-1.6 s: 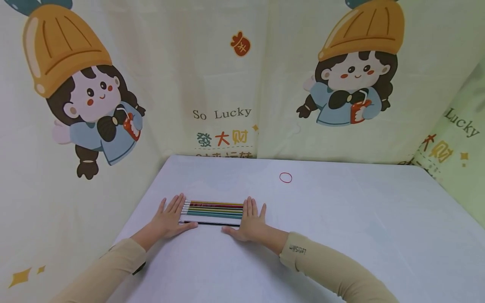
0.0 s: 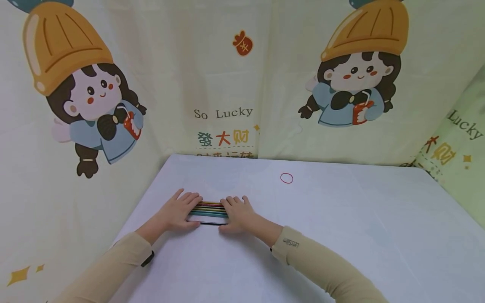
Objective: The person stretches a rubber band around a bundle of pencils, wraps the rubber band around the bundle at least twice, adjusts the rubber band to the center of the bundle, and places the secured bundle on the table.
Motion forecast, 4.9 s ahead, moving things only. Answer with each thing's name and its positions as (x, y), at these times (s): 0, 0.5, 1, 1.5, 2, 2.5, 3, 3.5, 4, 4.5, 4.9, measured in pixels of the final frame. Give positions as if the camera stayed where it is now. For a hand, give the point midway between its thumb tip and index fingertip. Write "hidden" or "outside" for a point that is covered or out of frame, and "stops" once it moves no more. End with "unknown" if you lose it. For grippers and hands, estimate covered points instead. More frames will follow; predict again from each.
bundle of colored pencils: (211, 212) (210, 214) (209, 217) (209, 218) (209, 219) (210, 219) (211, 218) (216, 211) (224, 204) (231, 204) (232, 204)
left hand: (199, 213) (201, 214) (202, 219) (202, 221) (203, 222) (203, 222) (204, 220) (208, 212) (215, 202) (224, 202) (226, 202)
right hand: (218, 216) (218, 217) (216, 219) (217, 221) (217, 223) (218, 222) (219, 218) (225, 210) (234, 204) (239, 205) (240, 205)

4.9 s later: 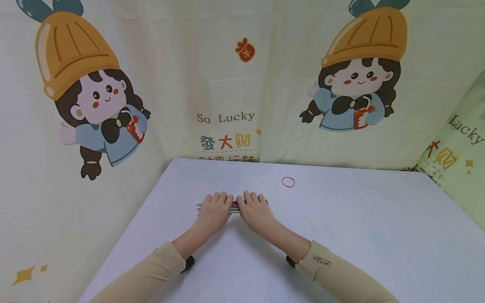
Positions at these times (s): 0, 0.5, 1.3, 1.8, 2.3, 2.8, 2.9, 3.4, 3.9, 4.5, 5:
right hand: (241, 208) (261, 199) (259, 202) (256, 204) (257, 201) (257, 205) (257, 204) (256, 202) (256, 199) (254, 202) (261, 196)

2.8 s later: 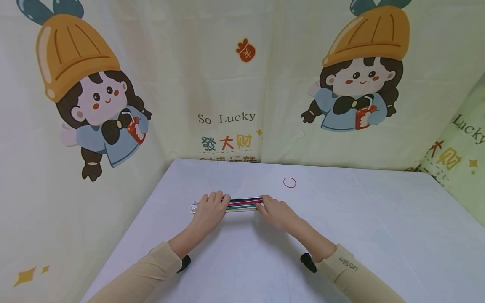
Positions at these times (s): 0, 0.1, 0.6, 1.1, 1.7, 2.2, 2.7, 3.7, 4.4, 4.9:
red rubber band: (289, 183) (289, 183) (289, 183) (289, 183) (289, 183) (289, 183) (284, 181) (272, 184) (256, 194) (256, 195)
right hand: (258, 206) (258, 205) (257, 203) (257, 200) (255, 203) (262, 197) (288, 183) (274, 186) (259, 196) (261, 202)

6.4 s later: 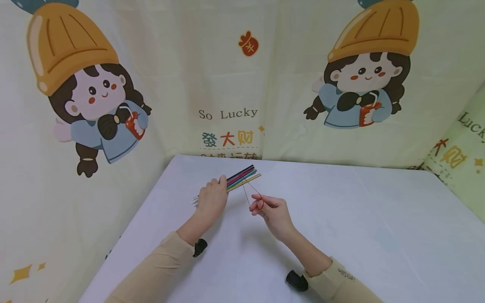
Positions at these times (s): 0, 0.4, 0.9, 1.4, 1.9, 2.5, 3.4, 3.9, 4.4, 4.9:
bundle of colored pencils: (227, 185) (231, 183) (234, 185) (238, 190) (239, 192) (233, 186) (234, 184) (240, 182) (245, 189) (248, 193)
red rubber band: (249, 191) (263, 181) (266, 180) (267, 186) (265, 188) (263, 186) (266, 182) (269, 179) (275, 187) (278, 193)
left hand: (223, 190) (227, 186) (229, 187) (232, 188) (232, 189) (227, 189) (229, 187) (234, 185) (239, 184) (241, 188)
right hand: (253, 201) (279, 183) (276, 182) (273, 181) (263, 184) (267, 201) (269, 203) (279, 192) (277, 186) (280, 187)

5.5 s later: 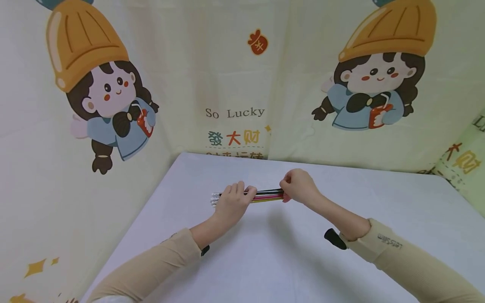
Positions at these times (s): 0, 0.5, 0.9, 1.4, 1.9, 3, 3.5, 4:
bundle of colored pencils: (253, 197) (257, 193) (251, 186) (255, 191) (273, 199) (269, 202) (269, 204) (270, 206)
red rubber band: (282, 194) (279, 185) (278, 179) (281, 186) hidden hidden hidden hidden
left hand: (247, 191) (249, 188) (245, 183) (247, 187) (266, 192) (261, 198) (261, 201) (262, 203)
right hand: (284, 188) (273, 187) (265, 209) (289, 187) (286, 196) (296, 200) (295, 204) (293, 206)

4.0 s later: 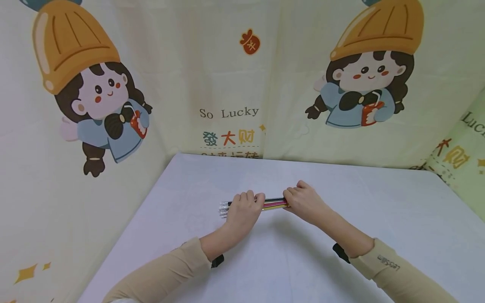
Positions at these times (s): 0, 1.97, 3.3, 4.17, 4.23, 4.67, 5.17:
bundle of colored pencils: (264, 205) (272, 204) (277, 203) (276, 206) (277, 203) (280, 197) (278, 205)

